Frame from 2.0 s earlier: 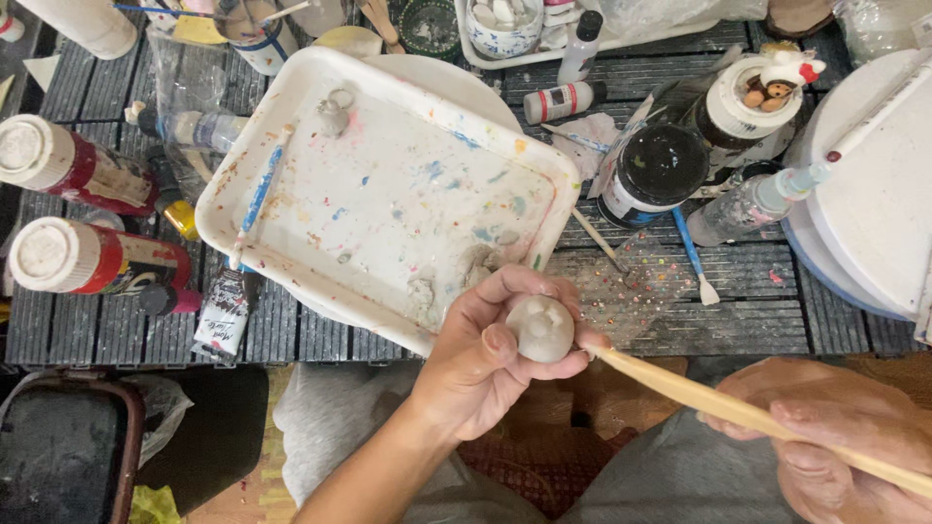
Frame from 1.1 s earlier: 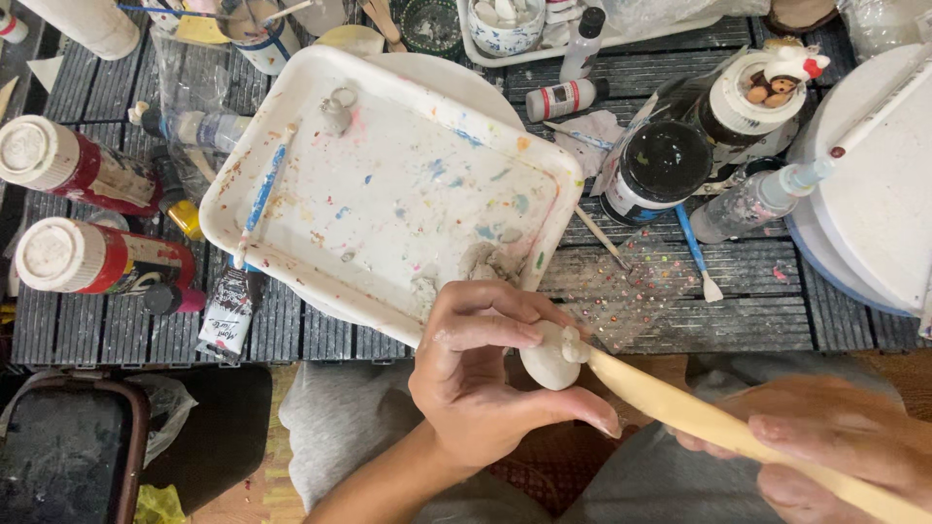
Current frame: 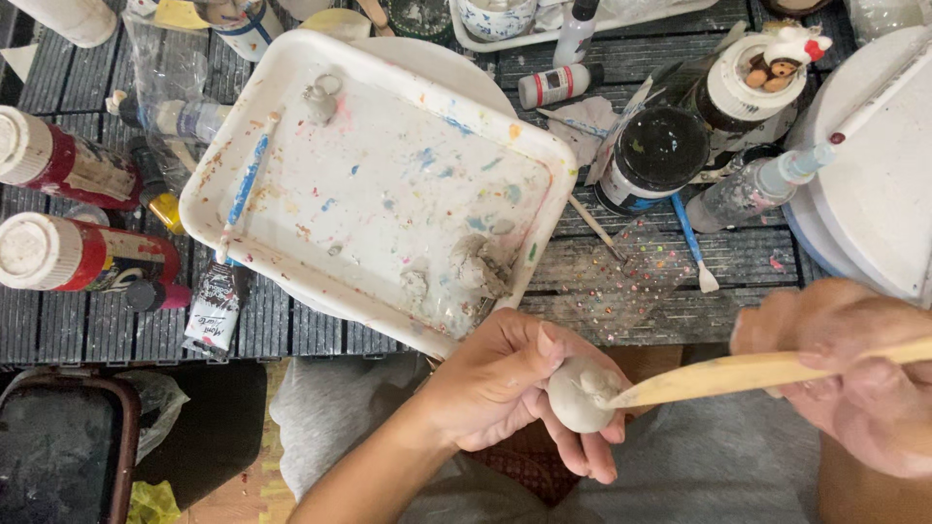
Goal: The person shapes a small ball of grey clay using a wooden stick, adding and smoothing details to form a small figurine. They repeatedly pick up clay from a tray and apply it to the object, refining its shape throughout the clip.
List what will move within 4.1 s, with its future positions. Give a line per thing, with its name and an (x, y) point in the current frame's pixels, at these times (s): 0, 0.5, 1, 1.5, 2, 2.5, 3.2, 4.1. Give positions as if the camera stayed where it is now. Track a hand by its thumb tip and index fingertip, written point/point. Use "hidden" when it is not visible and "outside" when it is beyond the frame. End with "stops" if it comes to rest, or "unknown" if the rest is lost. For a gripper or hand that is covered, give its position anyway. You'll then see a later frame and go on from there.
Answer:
wooden sculpting knife: (772, 370) (772, 343) (755, 328) (791, 343) (729, 240) (673, 221) (658, 213) (639, 281)
round grey clay figurine: (582, 394) (584, 414) (586, 420) (591, 414) (417, 214) (391, 204) stops
small rough lump of grey clay: (414, 282) (414, 282) (414, 282) (414, 282) (414, 282) (414, 282) (408, 279) (499, 302)
left hand: (542, 327)/(611, 396) (555, 347)/(611, 420) (559, 357)/(617, 418) (562, 370)/(627, 397) (396, 217)/(406, 181) (418, 230)/(381, 157) (421, 297)/(415, 255) (496, 291)/(508, 273)
right hand: (884, 375)/(816, 366) (836, 336)/(774, 335) (819, 319)/(767, 320) (872, 327)/(818, 333) (762, 244)/(738, 240) (702, 212)/(679, 212) (690, 197)/(666, 209) (678, 265)/(660, 258)

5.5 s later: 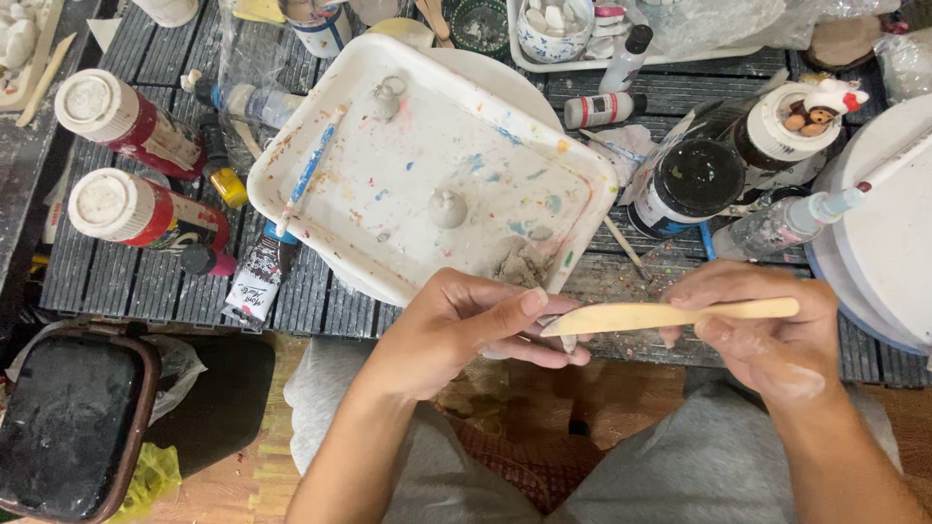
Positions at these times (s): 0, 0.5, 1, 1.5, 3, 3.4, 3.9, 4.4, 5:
wooden sculpting knife: (670, 313) (676, 312) (702, 316) (674, 305) (717, 314) (689, 301) (677, 285) (682, 253) (622, 234)
left hand: (535, 298)/(571, 306) (532, 320)/(559, 308) (537, 320)/(559, 300) (558, 331)/(581, 322) (473, 257)/(472, 225) (583, 316)/(577, 283) (542, 303)/(537, 282) (453, 288)/(445, 249) (453, 292)/(453, 256)
right hand: (714, 327)/(694, 309) (718, 318)/(698, 304) (748, 309)/(721, 304) (716, 273)/(694, 284) (768, 312)/(739, 304) (711, 309)/(696, 291) (712, 283)/(691, 278) (713, 247)/(691, 242) (636, 257)/(634, 224)

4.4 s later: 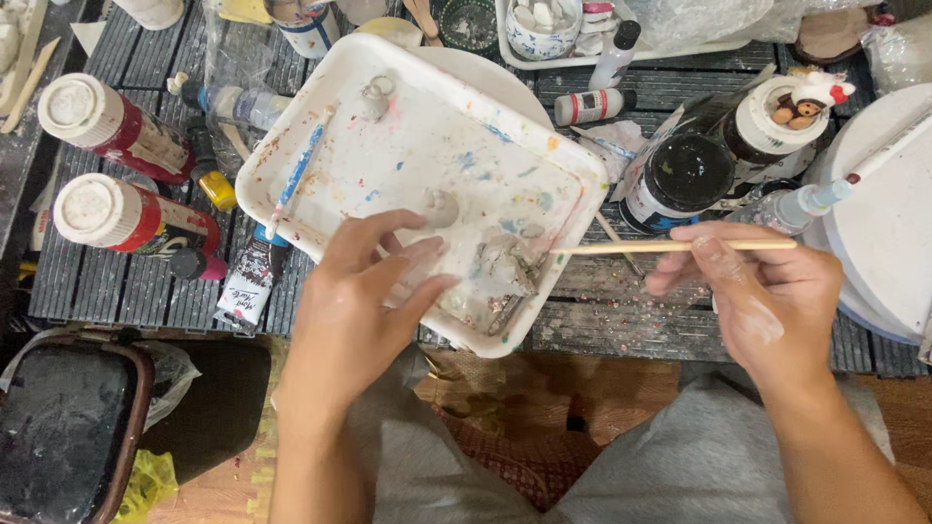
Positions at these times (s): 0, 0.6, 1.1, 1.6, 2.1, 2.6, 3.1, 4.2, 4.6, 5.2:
wooden sculpting knife: (674, 247) (614, 230) (591, 219) (535, 224) (548, 230) stops
small rough lump of grey clay: hidden hidden hidden hidden (568, 345) (612, 378) hidden hidden hidden (593, 326)
left hand: (446, 287)/(437, 248) (446, 291)/(446, 255) (473, 277)/(473, 243) (457, 264)/(448, 244) (563, 342)/(574, 331) (593, 372)/(602, 372) (597, 425)/(599, 412) (592, 488)/(595, 454) (587, 366)/(590, 361) (574, 333)/(608, 315)
right hand: (704, 241)/(682, 237) (629, 253)/(626, 220) (611, 242)/(600, 214) (565, 253)/(558, 214) (556, 371)/(575, 309) (595, 415)/(604, 356) (600, 434)/(617, 405) (636, 465)/(608, 424) (583, 376)/(598, 360) (586, 350)/(603, 305)

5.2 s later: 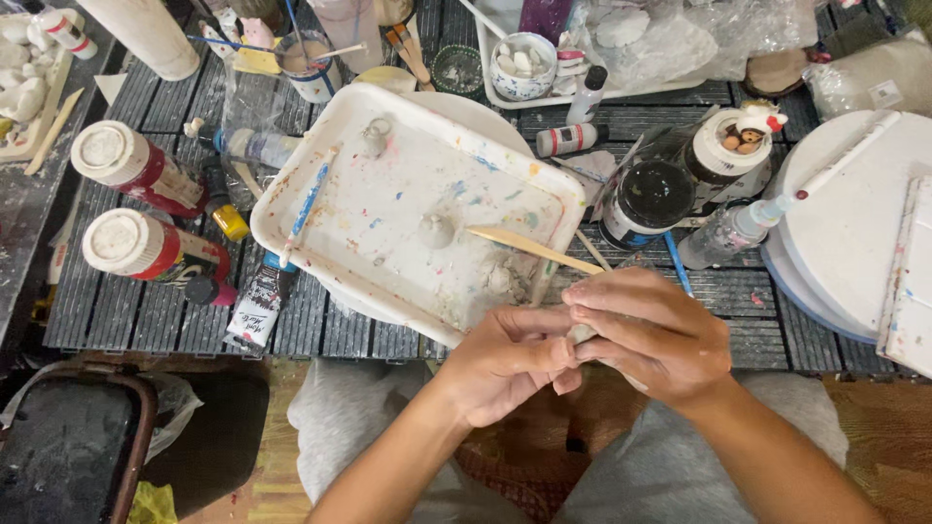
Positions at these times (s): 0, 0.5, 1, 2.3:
small rough lump of grey clay: (581, 335) (582, 356) hidden hidden
left hand: (564, 341)/(595, 325) (580, 371)/(596, 336) (587, 388)/(598, 368) (436, 279)/(440, 235)
right hand: (576, 358)/(589, 315) (595, 367)/(590, 336) (580, 392)/(585, 353) (574, 287)/(573, 239)

